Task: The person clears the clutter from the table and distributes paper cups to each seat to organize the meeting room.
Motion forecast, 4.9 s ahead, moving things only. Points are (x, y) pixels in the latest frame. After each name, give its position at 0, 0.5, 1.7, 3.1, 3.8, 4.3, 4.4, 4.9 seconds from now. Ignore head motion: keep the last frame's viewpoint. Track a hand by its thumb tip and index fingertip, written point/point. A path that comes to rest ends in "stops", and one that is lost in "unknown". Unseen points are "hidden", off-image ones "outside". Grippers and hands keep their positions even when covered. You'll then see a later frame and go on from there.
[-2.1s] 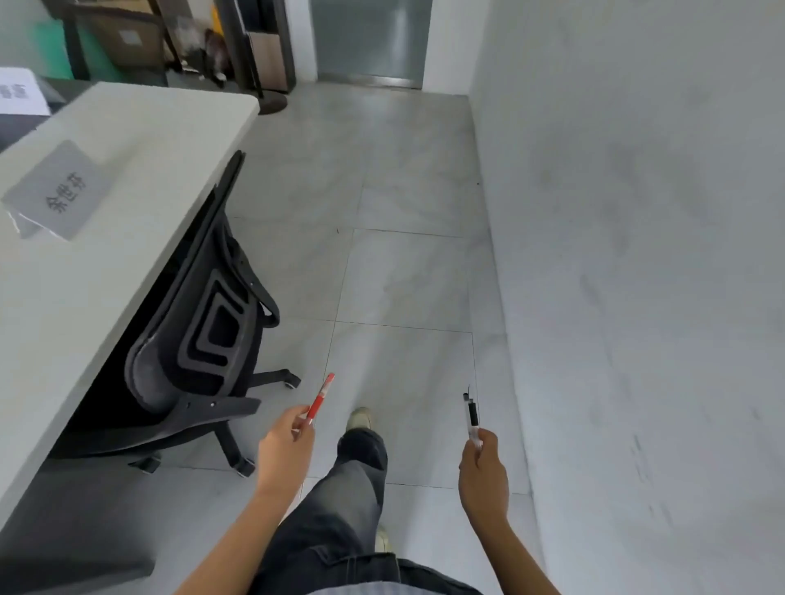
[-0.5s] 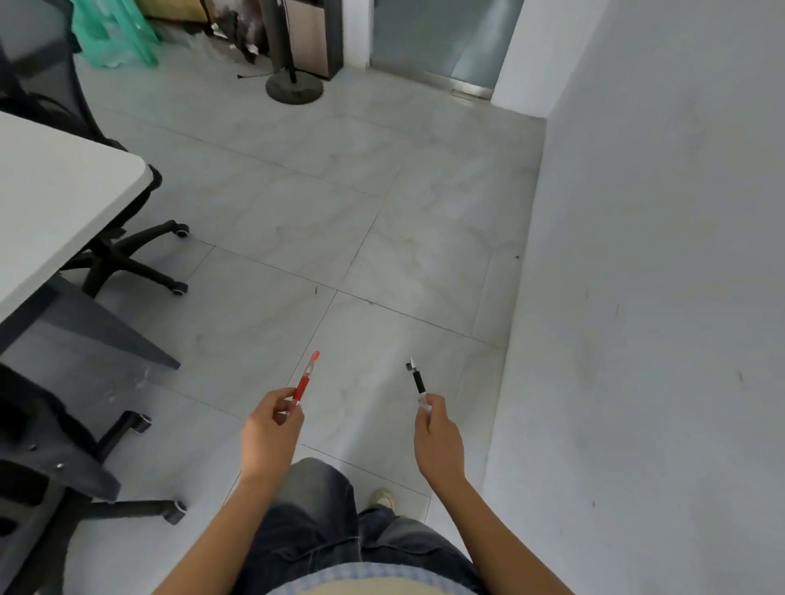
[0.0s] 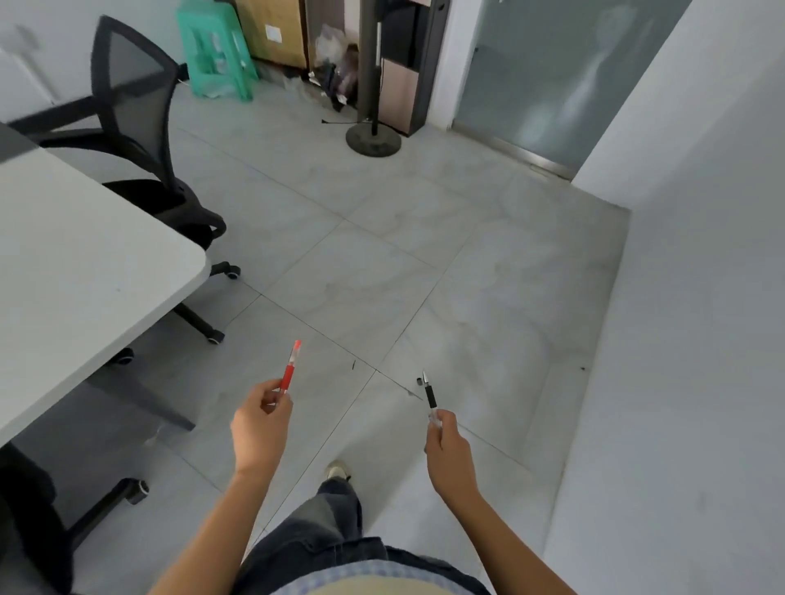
red pen: (285, 384) (325, 255) (303, 100) outside outside outside outside outside
bunch of black and white pens: (432, 405) (423, 262) (370, 95) outside outside outside outside outside
left hand: (283, 392)/(280, 379) (325, 251)/(325, 248) (304, 88)/(301, 90) outside outside outside outside outside
right hand: (432, 420)/(424, 413) (424, 274)/(419, 264) (369, 95)/(363, 98) outside outside outside outside outside

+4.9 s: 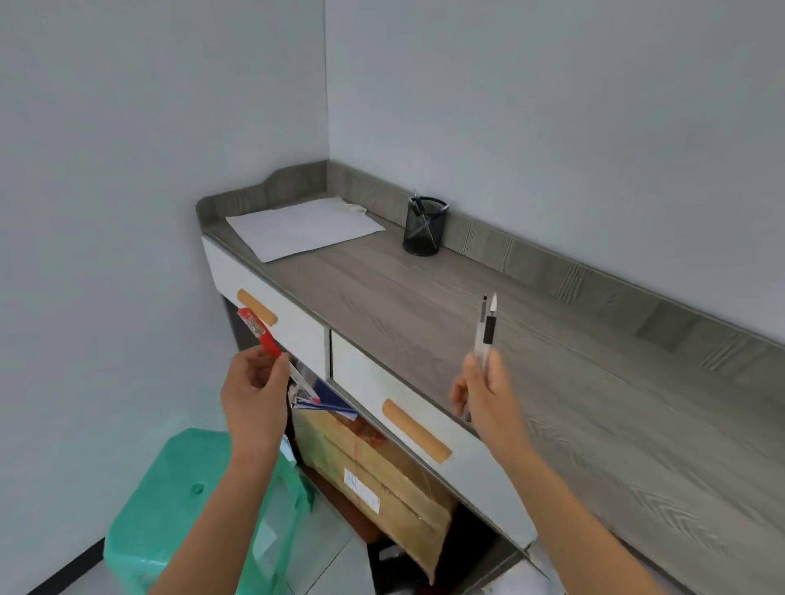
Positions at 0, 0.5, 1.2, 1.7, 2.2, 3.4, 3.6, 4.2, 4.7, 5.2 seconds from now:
red pen: (278, 356) (368, 172) (417, 179) (414, 207) (412, 203) hidden hidden hidden hidden hidden
bunch of black and white pens: (482, 348) (493, 198) (499, 187) (451, 180) (437, 203) hidden hidden hidden hidden hidden
left hand: (284, 351)/(277, 344) (372, 170)/(374, 160) (418, 171)/(415, 167) (409, 185)/(408, 180) (370, 233)/(375, 231) (422, 462)/(445, 454) outside unknown
right hand: (464, 352)/(461, 372) (482, 198)/(477, 208) (488, 182)/(477, 200) (437, 174)/(430, 188) (425, 187)/(444, 190) outside outside unknown

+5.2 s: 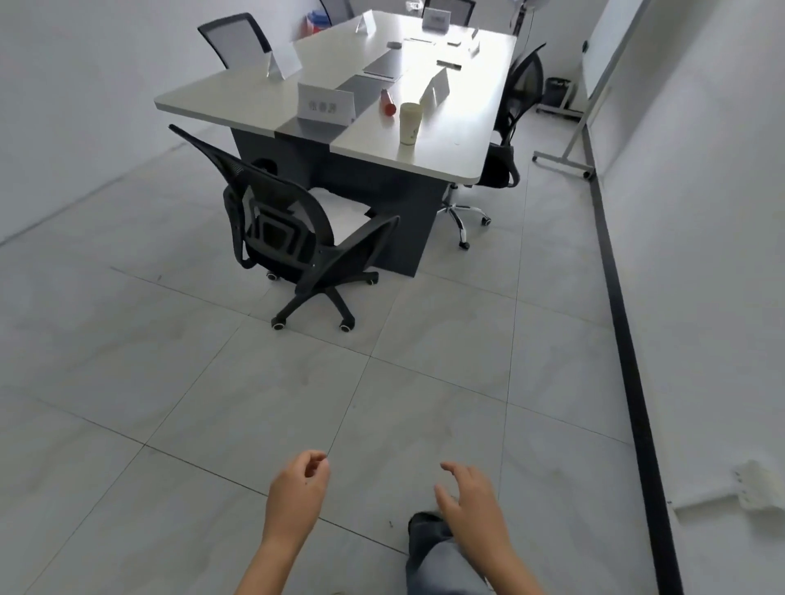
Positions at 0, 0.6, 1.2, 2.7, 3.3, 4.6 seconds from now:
left hand: (325, 461)/(332, 458) (502, 319)/(510, 322) (504, 210)/(510, 213) (590, 118)/(594, 119) (595, 104)/(601, 101) (512, 55)/(512, 58)
right hand: (437, 478)/(439, 454) (566, 335)/(564, 326) (576, 232)/(575, 229) (629, 130)/(626, 131) (624, 103)/(621, 105) (529, 48)/(523, 48)

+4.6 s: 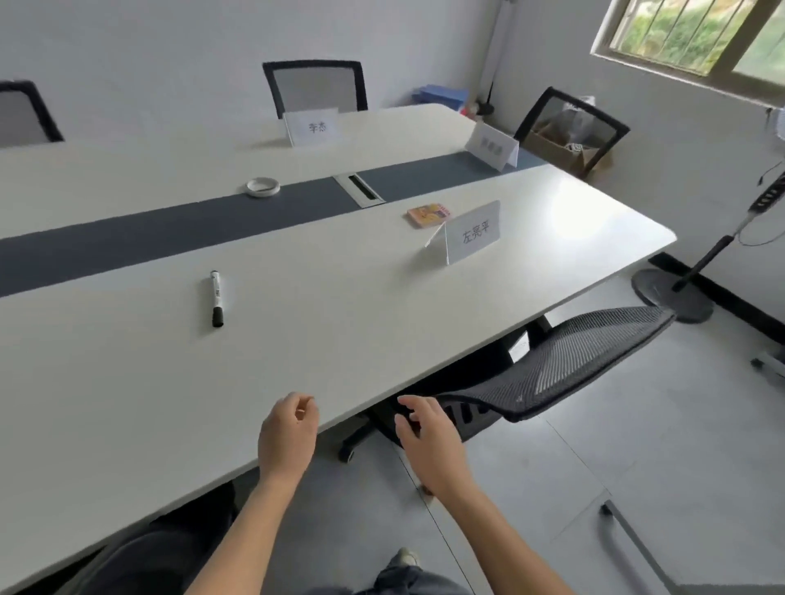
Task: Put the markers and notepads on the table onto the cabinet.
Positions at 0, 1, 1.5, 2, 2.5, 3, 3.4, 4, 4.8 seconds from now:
white marker with black cap: (216, 298) (216, 298) (221, 295) (243, 285) (206, 323) (189, 468) outside hidden hidden
small pink and orange notepad: (428, 215) (428, 215) (425, 215) (421, 226) (323, 243) (267, 372) (269, 581) outside hidden
left hand: (309, 400)/(318, 403) (227, 301)/(214, 303) (221, 309)/(218, 307) (251, 302)/(242, 288) (228, 341)/(203, 326) (219, 483)/(201, 474) outside unknown
right hand: (399, 408)/(398, 387) (354, 322)/(358, 326) (430, 221)/(418, 198) (423, 229)/(415, 212) (317, 230)/(310, 215) (252, 345)/(249, 374) outside outside unknown

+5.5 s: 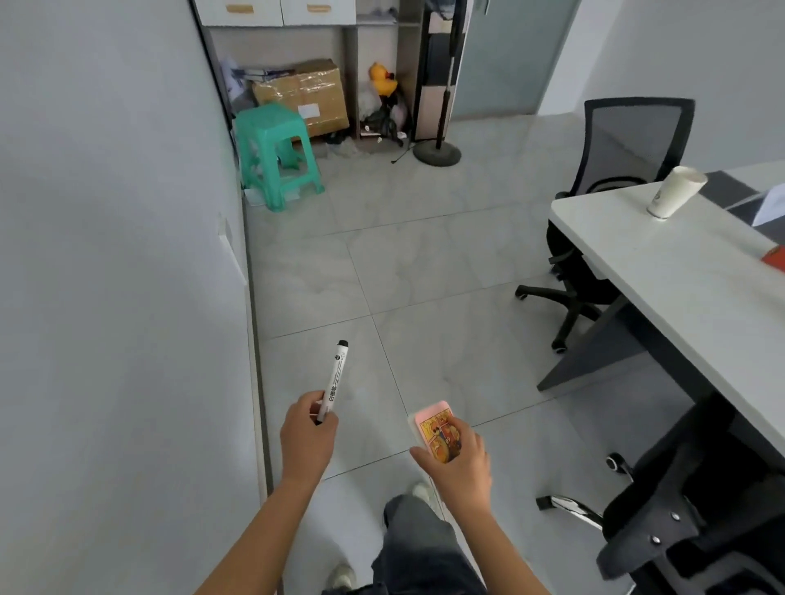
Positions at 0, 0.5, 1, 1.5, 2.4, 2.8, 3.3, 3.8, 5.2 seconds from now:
white marker with black cap: (332, 383) (359, 258) (288, 195) (260, 149) (290, 80) (293, 52) (296, 45) (305, 27) outside
small pink and orange notepad: (438, 432) (449, 263) (373, 200) (332, 159) (348, 88) (347, 56) (342, 51) (344, 16) outside
left hand: (328, 411)/(333, 395) (360, 286)/(353, 279) (294, 217)/(288, 216) (266, 170)/(263, 171) (289, 98)/(287, 99) (294, 69)/(292, 70) (296, 60)/(295, 62) (306, 41)/(303, 41) outside
right hand: (410, 444)/(448, 415) (431, 282)/(453, 268) (363, 221)/(381, 211) (324, 179)/(344, 171) (340, 103)/(356, 102) (343, 73)/(357, 70) (337, 65)/(350, 65) (340, 30)/(348, 29) outside

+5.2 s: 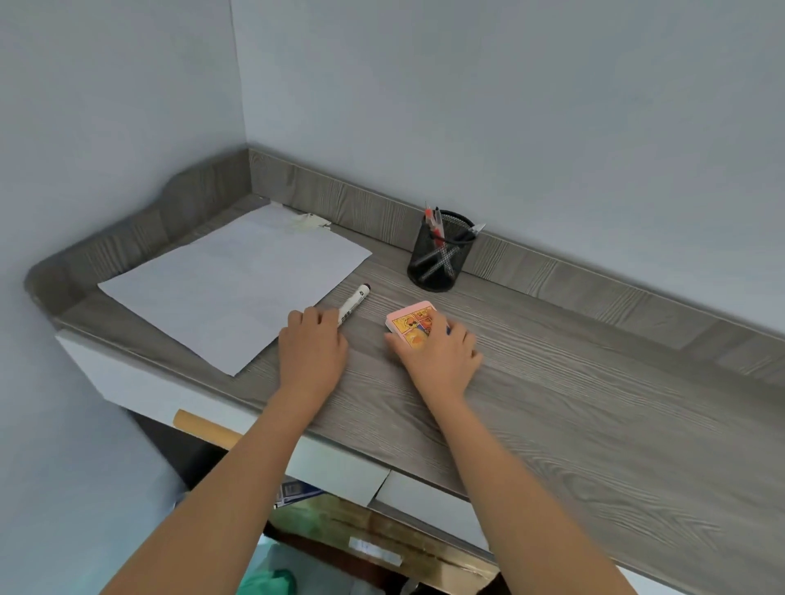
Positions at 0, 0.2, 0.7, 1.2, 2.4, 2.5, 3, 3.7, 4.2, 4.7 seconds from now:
white marker with black cap: (347, 308) (348, 311) (355, 331) hidden hidden hidden hidden hidden hidden hidden
small pink and orange notepad: (416, 326) (419, 334) (444, 351) hidden hidden hidden hidden hidden hidden hidden
left hand: (328, 350)/(327, 332) (334, 328)/(327, 311) (496, 512)/(504, 489) outside unknown
right hand: (389, 329)/(434, 310) (427, 317)/(445, 311) (604, 589)/(627, 563) outside unknown

